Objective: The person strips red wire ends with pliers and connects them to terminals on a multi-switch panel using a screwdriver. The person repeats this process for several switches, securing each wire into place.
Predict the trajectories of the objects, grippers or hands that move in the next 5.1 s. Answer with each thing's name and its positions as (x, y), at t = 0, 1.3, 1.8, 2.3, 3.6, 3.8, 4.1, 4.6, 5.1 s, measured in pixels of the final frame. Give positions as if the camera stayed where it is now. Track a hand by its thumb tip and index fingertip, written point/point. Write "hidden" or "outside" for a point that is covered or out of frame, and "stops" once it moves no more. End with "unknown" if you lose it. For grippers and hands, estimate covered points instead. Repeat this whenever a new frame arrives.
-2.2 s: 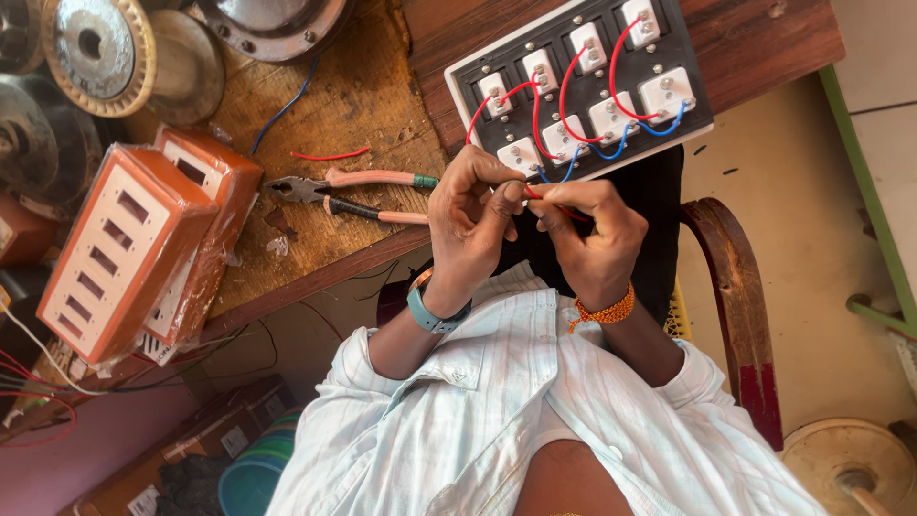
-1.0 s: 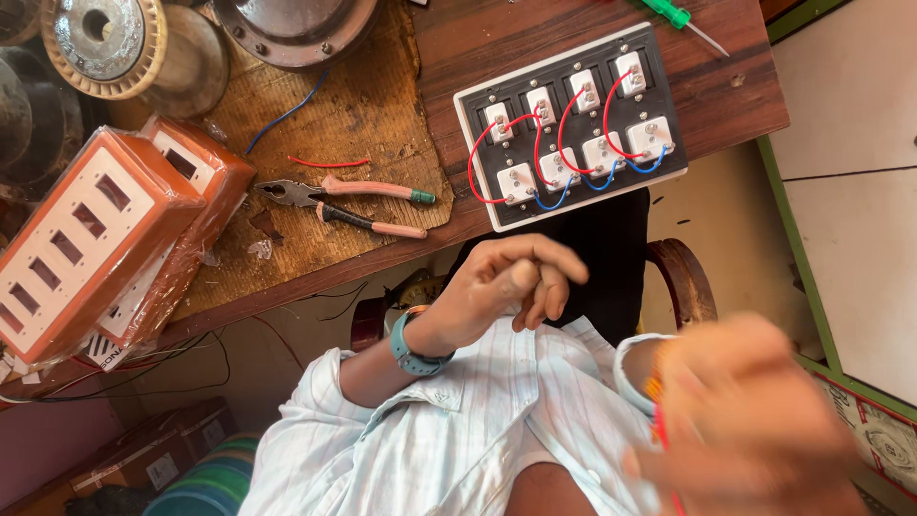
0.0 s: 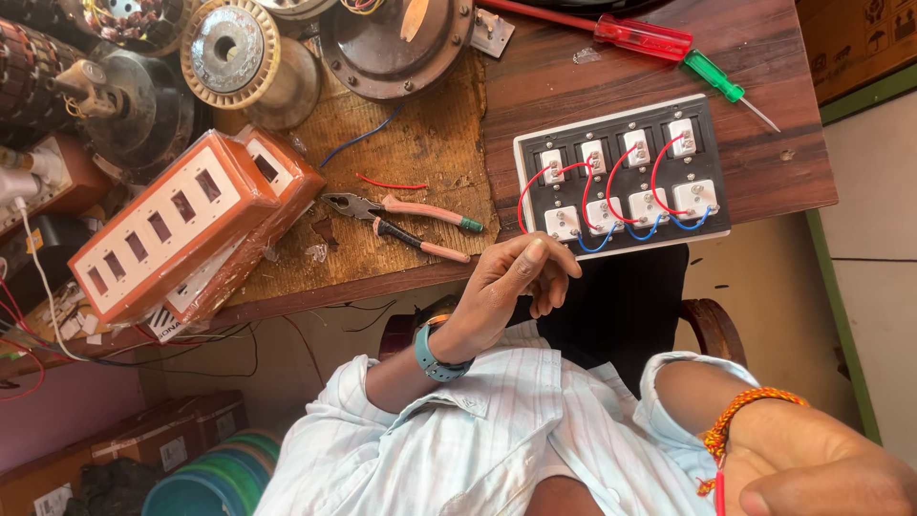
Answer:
short red wire: (719, 493) (596, 205) (606, 232) (592, 250) hidden hidden hidden hidden hidden
left hand: (534, 241)/(570, 275) (589, 218)/(573, 206) (587, 233)/(593, 221) (587, 255)/(581, 242) (515, 238)/(505, 225) (436, 156)/(420, 136) (545, 199)/(541, 173) (629, 275)/(665, 243) (627, 279)/(653, 248)
right hand: (794, 515)/outside (598, 192)/(610, 190) (597, 238)/(614, 221) (590, 256)/(605, 236) (628, 314)/(635, 311) (669, 322)/(663, 317) (691, 271)/(689, 254) (665, 266)/(659, 256) (643, 274)/(640, 265)

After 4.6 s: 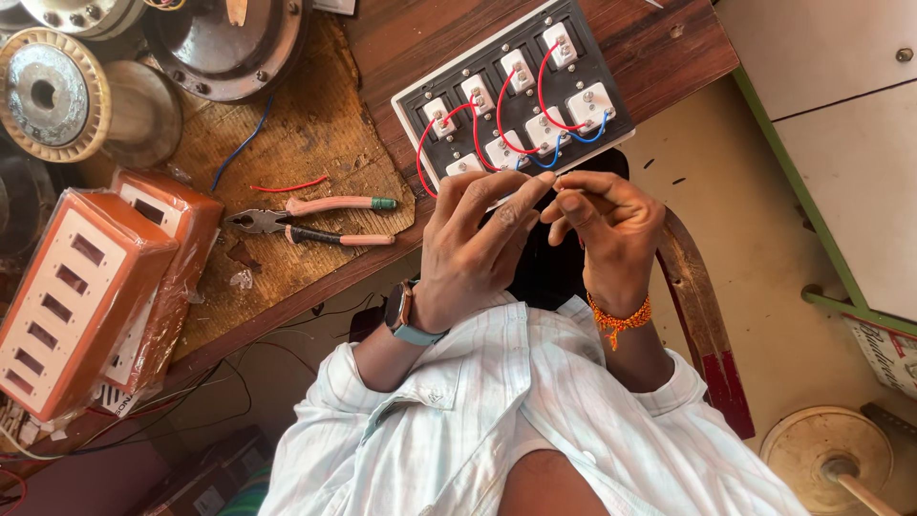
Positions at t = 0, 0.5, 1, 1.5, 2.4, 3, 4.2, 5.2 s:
black and white multi-switch panel: (513, 103) (513, 103) (513, 103) (513, 103) (513, 103) (481, 122) (504, 116) (503, 108)
short red wire: hidden hidden (532, 211) (528, 218) hidden hidden (490, 98) (484, 101)
left hand: (529, 215)/(543, 174) (529, 219)/(538, 181) (528, 223)/(522, 183) (515, 221)/(524, 205) (528, 253)/(506, 164) (459, 135)/(431, 71) (469, 114)/(462, 101) (465, 104)/(459, 90)
right hand: (567, 192)/(562, 182) (546, 208)/(545, 199) (536, 225)/(553, 193) (525, 226)/(566, 170) (539, 180)/(560, 157) (517, 100)/(534, 90) (499, 100)/(510, 99) (493, 106)/(505, 102)

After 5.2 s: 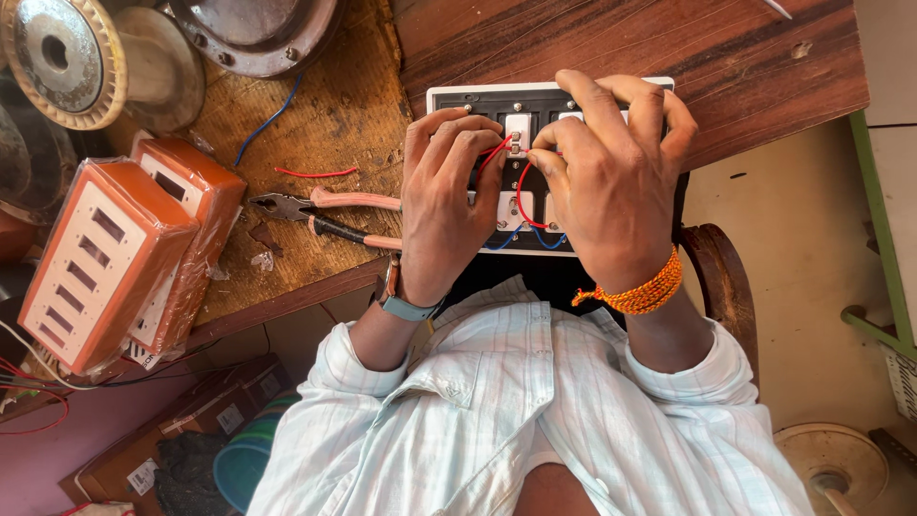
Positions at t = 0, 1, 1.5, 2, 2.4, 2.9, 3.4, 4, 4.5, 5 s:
short red wire: (526, 152) (535, 151) (562, 158) (548, 164) (553, 163) (551, 158) (541, 158) (544, 148) (545, 146) (533, 140)
green-handled screwdriver: (777, 7) (777, 7) outside outside (531, 155) (521, 165) (492, 179) (503, 159) (506, 148) (487, 148)
left hand: (502, 155)/(498, 141) (505, 163)/(501, 155) (513, 159)/(503, 153) (517, 170)/(501, 130) (519, 165)/(515, 144) (516, 161)/(517, 143) (518, 161)/(516, 144) (518, 146)/(516, 132) stops
right hand: (536, 159)/(552, 158) (550, 154)/(556, 154) (683, 26)/outside (743, 34)/outside (526, 130)/(569, 95) (522, 145)/(538, 101) (507, 167)/(502, 147) (507, 157)/(512, 118) (515, 152)/(509, 112) (491, 152)/(497, 123)

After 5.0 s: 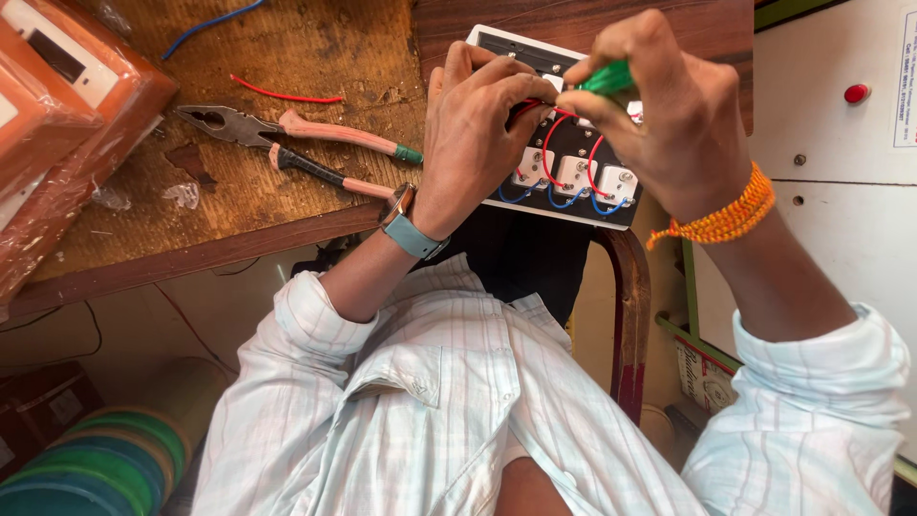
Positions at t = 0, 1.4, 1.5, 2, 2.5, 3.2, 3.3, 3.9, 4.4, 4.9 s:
black and white multi-switch panel: (557, 129) (563, 135) (565, 135) (578, 149) (583, 147) (575, 148) (575, 146) (564, 148) stops
short red wire: (565, 112) (575, 120) (581, 122) (623, 141) (597, 136) (624, 122) (621, 120) (600, 122) (590, 124) hidden
green-handled screwdriver: (599, 83) (620, 95) (636, 97) (775, 156) (793, 147) (703, 152) (696, 146) (654, 129) (728, 148) (735, 163)
left hand: (549, 113)/(549, 96) (550, 121)/(551, 37) (552, 116)/(552, 30) (603, 138)/(621, 111) (598, 149)/(607, 125) (608, 131)/(607, 113) (610, 130)/(607, 114) (586, 128)/(596, 112) (560, 126)/(573, 115) (573, 140)/(593, 117)
right hand: (565, 101)/(601, 66) (592, 100)/(652, 67) (598, 96)/(661, 64) (786, 157)/(862, 123) (769, 134)/(835, 104) (640, 140)/(652, 118) (632, 132)/(645, 114) (634, 125)/(647, 110) (684, 145)/(697, 116) (694, 147)/(702, 130)

